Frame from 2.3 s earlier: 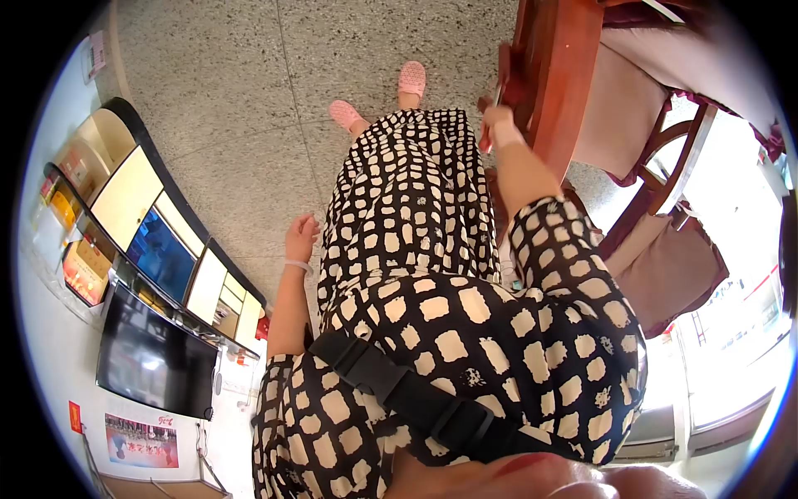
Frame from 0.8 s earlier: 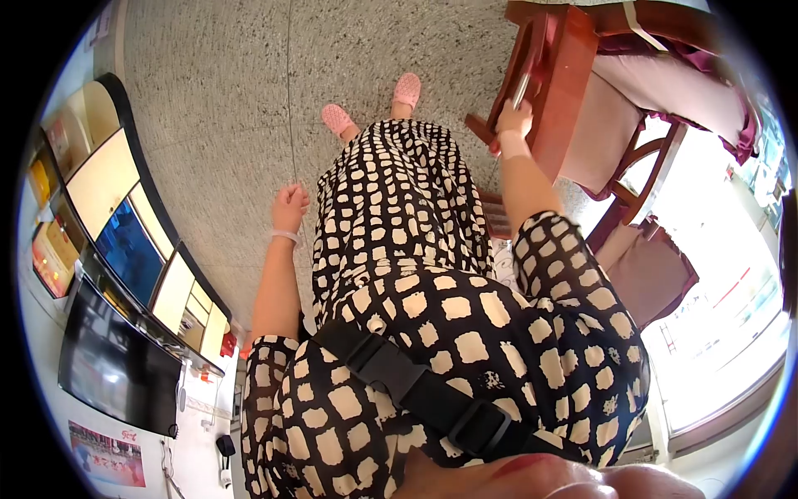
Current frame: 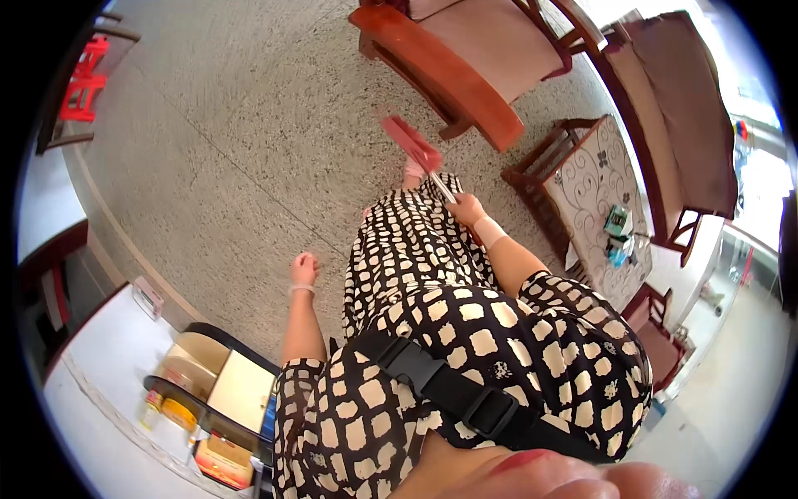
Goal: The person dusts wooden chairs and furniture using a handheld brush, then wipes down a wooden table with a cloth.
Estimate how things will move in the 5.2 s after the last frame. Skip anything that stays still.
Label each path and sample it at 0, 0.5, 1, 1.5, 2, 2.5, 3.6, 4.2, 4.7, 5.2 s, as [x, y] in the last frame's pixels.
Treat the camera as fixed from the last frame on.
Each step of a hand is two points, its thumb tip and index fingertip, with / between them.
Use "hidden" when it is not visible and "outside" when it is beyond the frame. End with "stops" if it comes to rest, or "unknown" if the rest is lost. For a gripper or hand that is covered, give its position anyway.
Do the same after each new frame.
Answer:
red hand brush with metal handle: [429, 168] [511, 173] [475, 190] [519, 152] [525, 122] [536, 100] [526, 77] [435, 15] [447, 83] outside
left hand: [311, 255]/[314, 256] [323, 229]/[326, 232] [355, 187]/[355, 188] [341, 160]/[341, 164] [311, 188]/[314, 193] [377, 122]/[376, 125] [400, 139]/[397, 141] [419, 170]/[415, 179] [432, 174]/[428, 180] [435, 198]/[432, 204]
right hand: [449, 205]/[452, 205] [505, 212]/[504, 216] [464, 218]/[465, 226] [502, 177]/[503, 184] [508, 153]/[510, 155] [537, 129]/[535, 129] [525, 103]/[526, 108] [440, 38]/[441, 43] [449, 86]/[449, 96] [416, 11]/[428, 16]

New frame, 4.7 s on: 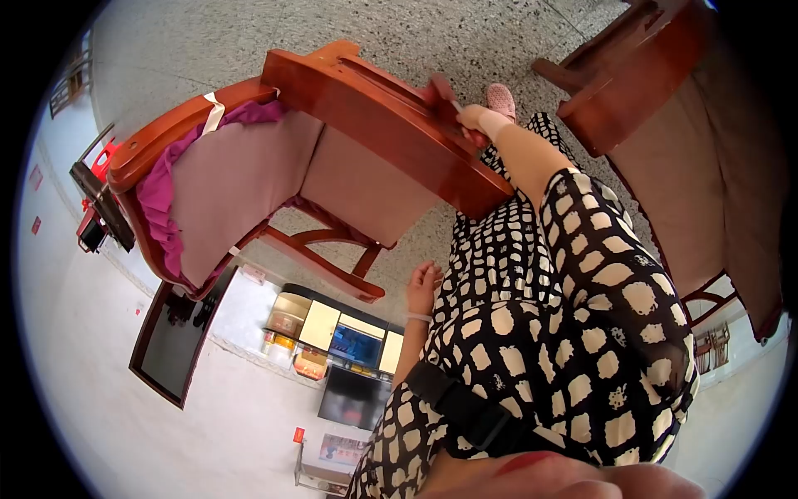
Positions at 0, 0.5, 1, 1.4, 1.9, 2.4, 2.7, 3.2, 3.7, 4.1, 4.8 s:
red hand brush with metal handle: [450, 102] [331, 65] [470, 150] [489, 149] [416, 63] [322, 44] [378, 56] [399, 176] [301, 261] [380, 277] [384, 352]
left hand: [432, 262]/[434, 257] [438, 275]/[441, 269] [430, 262]/[433, 256] [423, 242]/[424, 236] [435, 262]/[439, 258] [466, 250]/[466, 247] [463, 251]/[466, 248] [435, 261]/[438, 257] [463, 293]/[465, 292] [468, 290]/[473, 289] [380, 350]/[383, 348]
right hand: [453, 108]/[456, 118] [369, 84]/[385, 93] [506, 169]/[508, 176] [525, 171]/[531, 178] [452, 105]/[456, 111] [362, 63]/[373, 68] [406, 76]/[411, 86] [439, 197]/[443, 192] [335, 257]/[329, 248] [391, 268]/[383, 262] [389, 348]/[386, 340]

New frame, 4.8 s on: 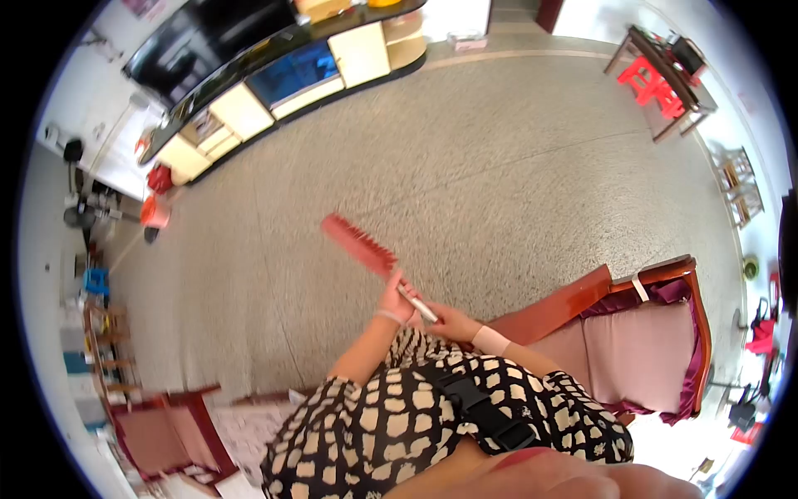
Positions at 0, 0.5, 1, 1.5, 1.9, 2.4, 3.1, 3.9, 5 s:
red hand brush with metal handle: [391, 277] [323, 239] [339, 147] [360, 133] [425, 126] [353, 79] [256, 75] [303, 67] [261, 87]
left hand: [397, 270]/[402, 283] [328, 229]/[333, 241] [353, 143]/[354, 153] [350, 163]/[350, 171] [295, 185]/[295, 192] [275, 189]/[276, 195] [263, 199]/[264, 202] [226, 143]/[228, 148] [236, 122]/[238, 127]
right hand: [428, 332]/[425, 313] [382, 278]/[387, 276] [393, 198]/[396, 197] [393, 161]/[395, 162] [419, 146]/[420, 149] [348, 101]/[346, 104] [265, 83]/[268, 86] [301, 76]/[297, 76] [256, 98]/[253, 97]

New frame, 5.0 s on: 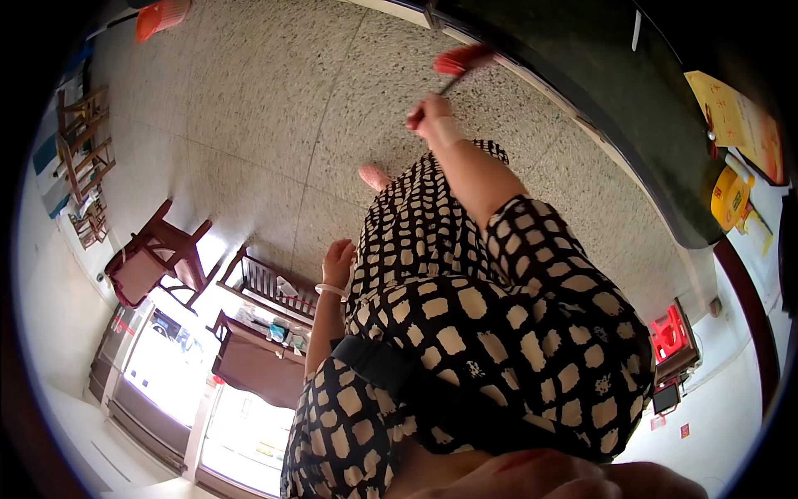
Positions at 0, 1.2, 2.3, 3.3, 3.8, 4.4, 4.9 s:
red hand brush with metal handle: [463, 72] [377, 68] [237, 31] [189, 32] [233, 6] outside outside
left hand: [351, 246]/[350, 242] [328, 237]/[330, 235] [236, 203]/[244, 202] [179, 167]/[185, 166] [195, 188]/[201, 188] [135, 153]/[141, 150] [156, 166]/[163, 164]
right hand: [428, 95]/[424, 104] [362, 102]/[362, 114] [220, 57]/[216, 60] [193, 50]/[189, 57] [243, 16]/[249, 18] [204, 14]/[210, 11] outside

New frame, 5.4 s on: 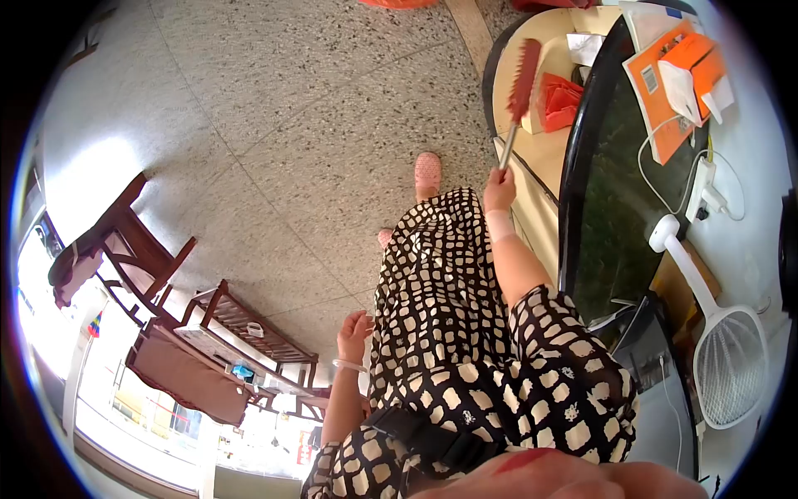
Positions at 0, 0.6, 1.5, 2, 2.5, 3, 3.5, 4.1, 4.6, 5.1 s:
red hand brush with metal handle: [515, 121] [544, 153] [527, 216] [513, 234] [75, 209] hidden hidden hidden hidden hidden
left hand: [363, 318]/[366, 314] [355, 306]/[358, 302] [303, 297]/[302, 291] [278, 302]/[282, 296] [179, 279]/[191, 269] unknown
right hand: [494, 169]/[496, 174] [504, 193]/[506, 196] [542, 210]/[540, 211] [475, 255]/[460, 273] [177, 271]/[203, 250] [39, 267]/[46, 244] unknown

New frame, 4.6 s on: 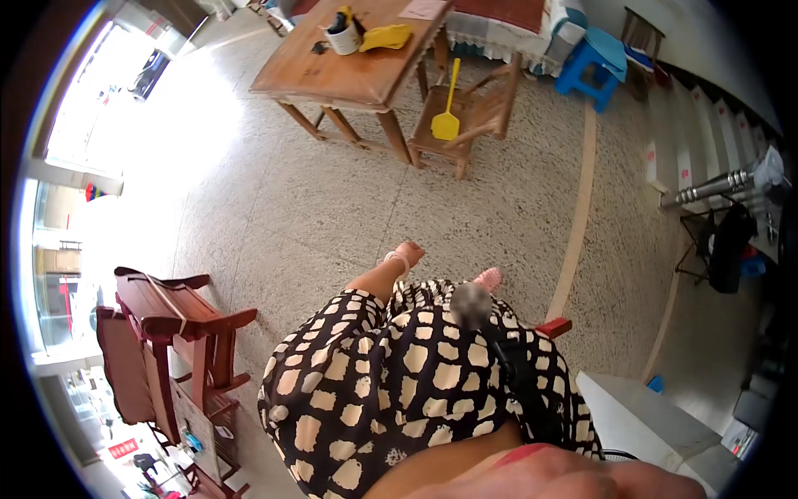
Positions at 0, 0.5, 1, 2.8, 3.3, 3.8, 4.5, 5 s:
red hand brush with metal handle: [546, 332] [605, 232] [629, 202] [672, 140] [662, 49] outside outside [667, 21]
left hand: [422, 254]/[419, 253] [468, 223]/[465, 222] [514, 139]/[511, 141] [603, 80]/[600, 83] [607, 84]/[602, 86] [583, 51]/[584, 54] [598, 70]/[595, 72] [617, 52]/[616, 55]
right hand: [524, 316]/[522, 321] [595, 258]/[596, 266] [618, 209]/[616, 209] [670, 141]/[670, 139] [661, 54]/[660, 56] outside [639, 4]/[639, 6] [664, 26]/[663, 28]

